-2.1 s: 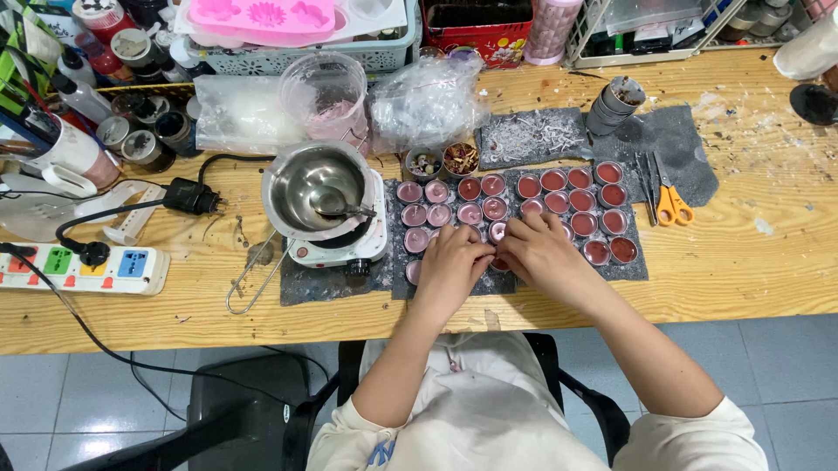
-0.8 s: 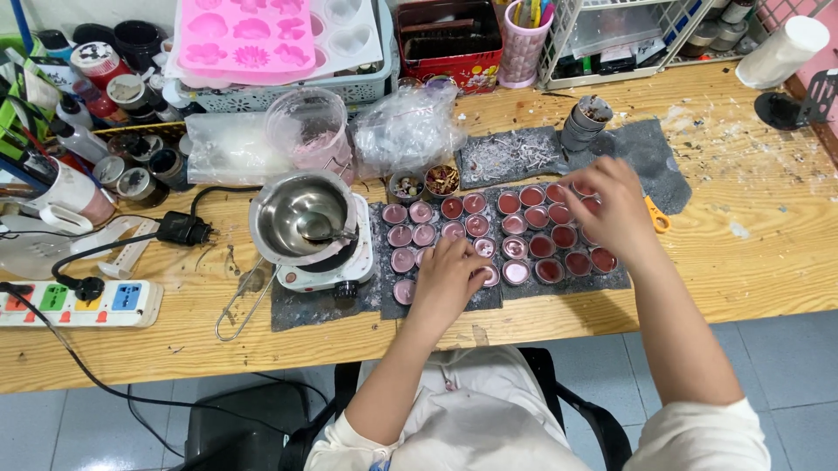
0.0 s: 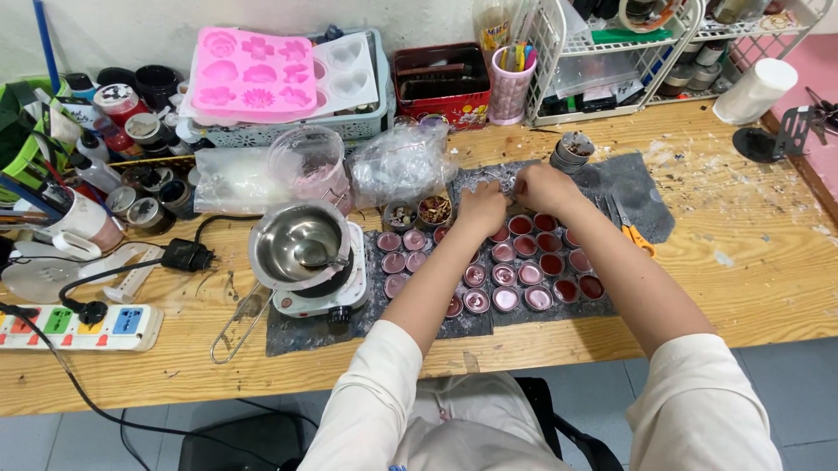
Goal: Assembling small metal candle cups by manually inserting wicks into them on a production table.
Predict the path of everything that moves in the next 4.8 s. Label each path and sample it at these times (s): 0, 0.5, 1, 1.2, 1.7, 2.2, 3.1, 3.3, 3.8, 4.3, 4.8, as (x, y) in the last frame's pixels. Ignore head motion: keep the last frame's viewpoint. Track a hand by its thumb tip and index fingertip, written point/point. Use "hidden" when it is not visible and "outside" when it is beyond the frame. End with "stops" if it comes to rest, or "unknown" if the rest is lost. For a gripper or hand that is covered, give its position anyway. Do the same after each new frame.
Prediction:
short white candle wick: hidden (525, 173) (502, 232) (490, 248) (489, 260) (489, 256) (504, 265) (506, 265) (505, 267) (506, 273) (496, 286)
left hand: (500, 211)/(507, 205) (507, 210)/(509, 204) (493, 243)/(499, 232) (484, 257)/(485, 244) (486, 265)/(489, 259) (483, 258)/(486, 254) (498, 277)/(503, 260) (499, 279)/(505, 260) (501, 280)/(506, 263) (502, 281)/(506, 267) (490, 289)/(498, 275)
right hand: (520, 198)/(520, 192) (530, 173)/(524, 169) (506, 253)/(508, 244) (490, 267)/(491, 256) (491, 276)/(493, 267) (496, 271)/(498, 257) (509, 280)/(510, 261) (511, 276)/(513, 262) (512, 279)/(514, 267) (511, 283)/(509, 271) (504, 300)/(504, 288)

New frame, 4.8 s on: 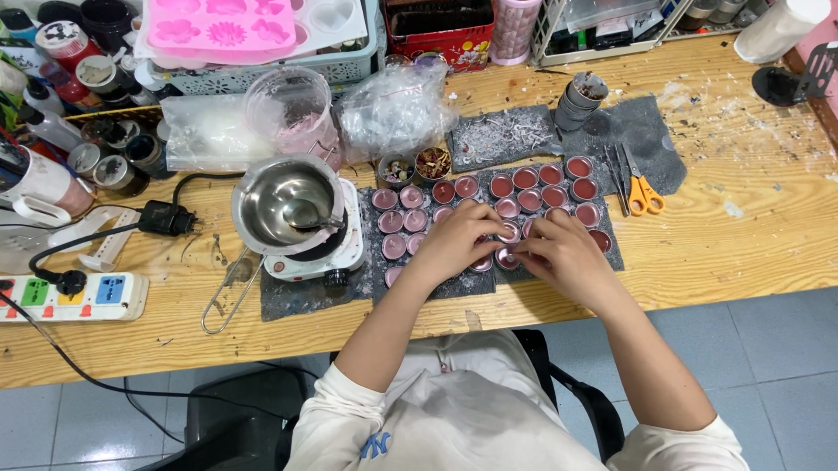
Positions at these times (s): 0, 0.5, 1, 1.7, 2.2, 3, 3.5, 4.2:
short white candle wick: hidden hidden hidden hidden hidden (531, 100) (537, 172) (528, 231)
left hand: (501, 252)/(510, 237) (499, 253)/(508, 239) (499, 250)/(505, 236) (499, 161)/(501, 149) (503, 155)/(509, 152) (501, 166)/(510, 154) (536, 190)/(535, 165) (531, 245)/(536, 224)
right hand: (516, 264)/(517, 251) (514, 263)/(514, 250) (515, 259)/(515, 244) (548, 138)/(539, 124) (532, 124)/(528, 119) (530, 102)/(536, 96) (545, 181)/(543, 169) (539, 237)/(570, 225)

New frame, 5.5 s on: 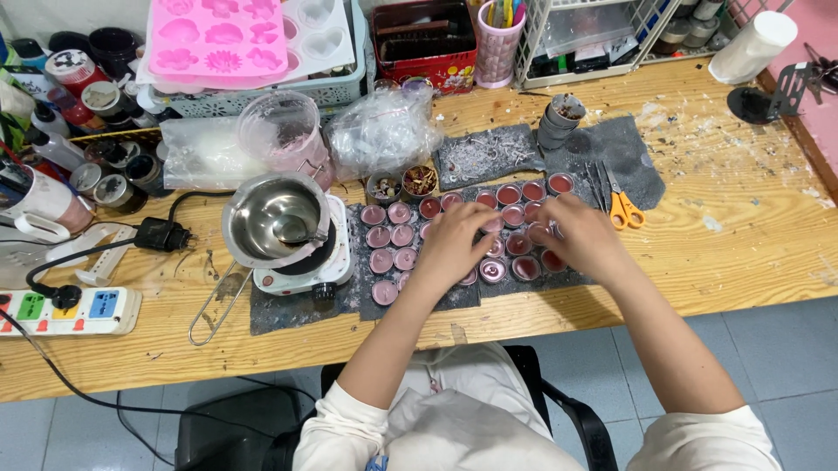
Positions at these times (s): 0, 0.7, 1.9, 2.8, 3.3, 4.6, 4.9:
short white candle wick: hidden hidden (507, 157) (518, 161) (510, 250) (534, 257) (529, 256)
left hand: (497, 239)/(500, 217) (496, 176)/(509, 163) (494, 177)/(500, 171) (499, 176)/(507, 159) (509, 249)/(517, 235) (528, 268)/(529, 244) (530, 271)/(530, 231)
right hand: (527, 235)/(542, 225) (522, 176)/(517, 162) (525, 172)/(518, 159) (535, 166)/(528, 158) (518, 265)/(516, 255) (536, 268)/(541, 249) (533, 267)/(536, 255)

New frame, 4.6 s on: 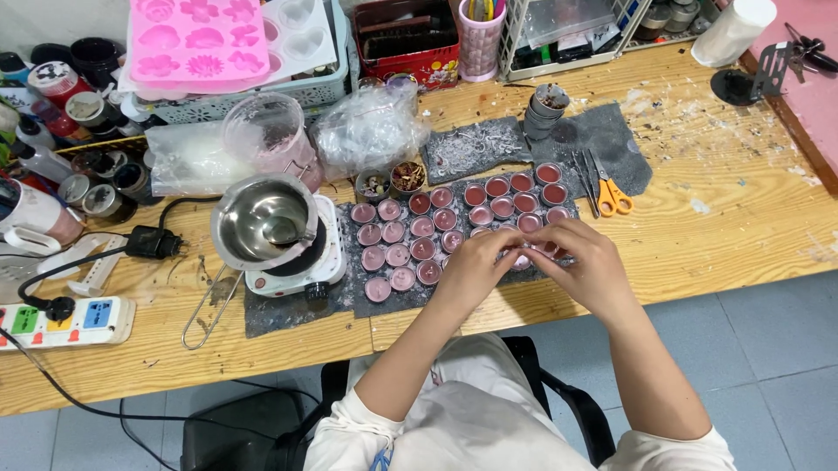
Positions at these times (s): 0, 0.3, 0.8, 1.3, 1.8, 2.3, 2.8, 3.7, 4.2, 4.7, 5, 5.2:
short white candle wick: hidden hidden hidden hidden hidden hidden hidden hidden (494, 118) (485, 187) (457, 239) (453, 251)
left hand: (521, 255)/(520, 232) (523, 258)/(521, 219) (525, 261)/(523, 217) (521, 260)/(521, 229) (502, 261)/(510, 230) (499, 260)/(509, 230) (476, 205)/(477, 184) (474, 169)/(474, 162) (472, 176)/(471, 156) (481, 211)/(483, 164) (447, 249)/(448, 236) (441, 260)/(445, 247)
right hand: (528, 254)/(532, 235) (524, 254)/(527, 242) (531, 253)/(534, 242) (531, 255)/(527, 244) (525, 257)/(532, 247) (517, 260)/(521, 248) (543, 199)/(547, 190) (494, 135)/(492, 134) (494, 116)/(499, 113) (491, 187)/(498, 184) (469, 242)/(466, 216) (464, 252)/(455, 228)

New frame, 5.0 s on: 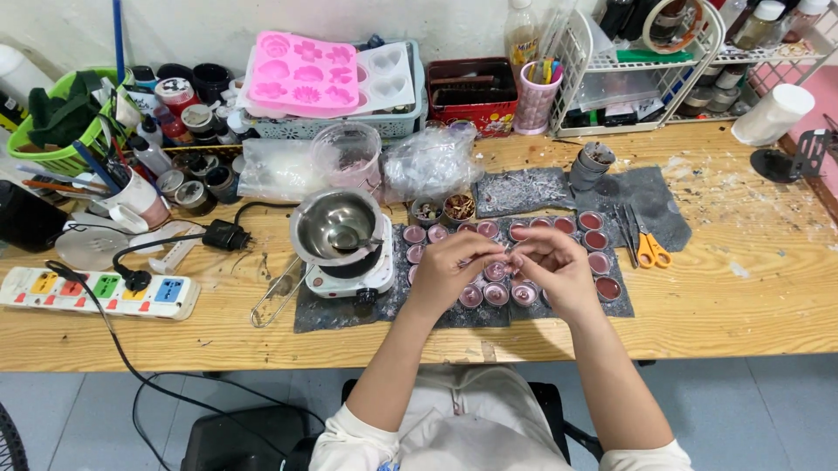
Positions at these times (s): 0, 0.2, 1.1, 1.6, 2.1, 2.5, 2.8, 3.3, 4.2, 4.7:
short white candle wick: (508, 255) (503, 265) (460, 240) (474, 241) (491, 221) (486, 221) (487, 220) (486, 223) (492, 217) (498, 222)
left hand: (500, 261)/(502, 250) (493, 271)/(497, 259) (456, 245)/(459, 240) (467, 244)/(472, 240) (484, 222)/(487, 216) (480, 220)/(481, 214) (483, 225)/(480, 211) (485, 227)/(482, 219) (490, 228)/(491, 206) (496, 230)/(493, 219)
right hand: (517, 260)/(516, 237) (511, 269)/(505, 246) (492, 216)/(492, 207) (467, 203)/(459, 197) (501, 230)/(502, 214) (497, 231)/(495, 217) (497, 232)/(496, 215) (493, 235)/(492, 222) (503, 224)/(498, 215) (507, 227)/(506, 217)

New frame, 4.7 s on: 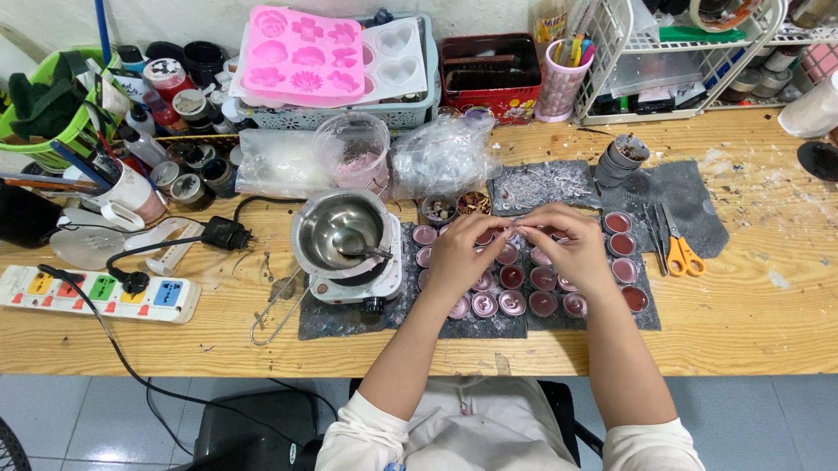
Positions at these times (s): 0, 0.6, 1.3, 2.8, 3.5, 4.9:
short white candle wick: (512, 226) (554, 237) (534, 239) (543, 252) stops
left hand: (510, 236)/(507, 224) (522, 250)/(523, 230) (517, 250)/(525, 236) (488, 223)/(487, 206) (512, 258)/(520, 246) (518, 264)/(525, 250)
right hand: (521, 232)/(521, 222) (559, 245)/(560, 234) (542, 248)/(541, 239) (553, 260)/(558, 250) (552, 261)/(558, 248) (558, 267)/(551, 252)

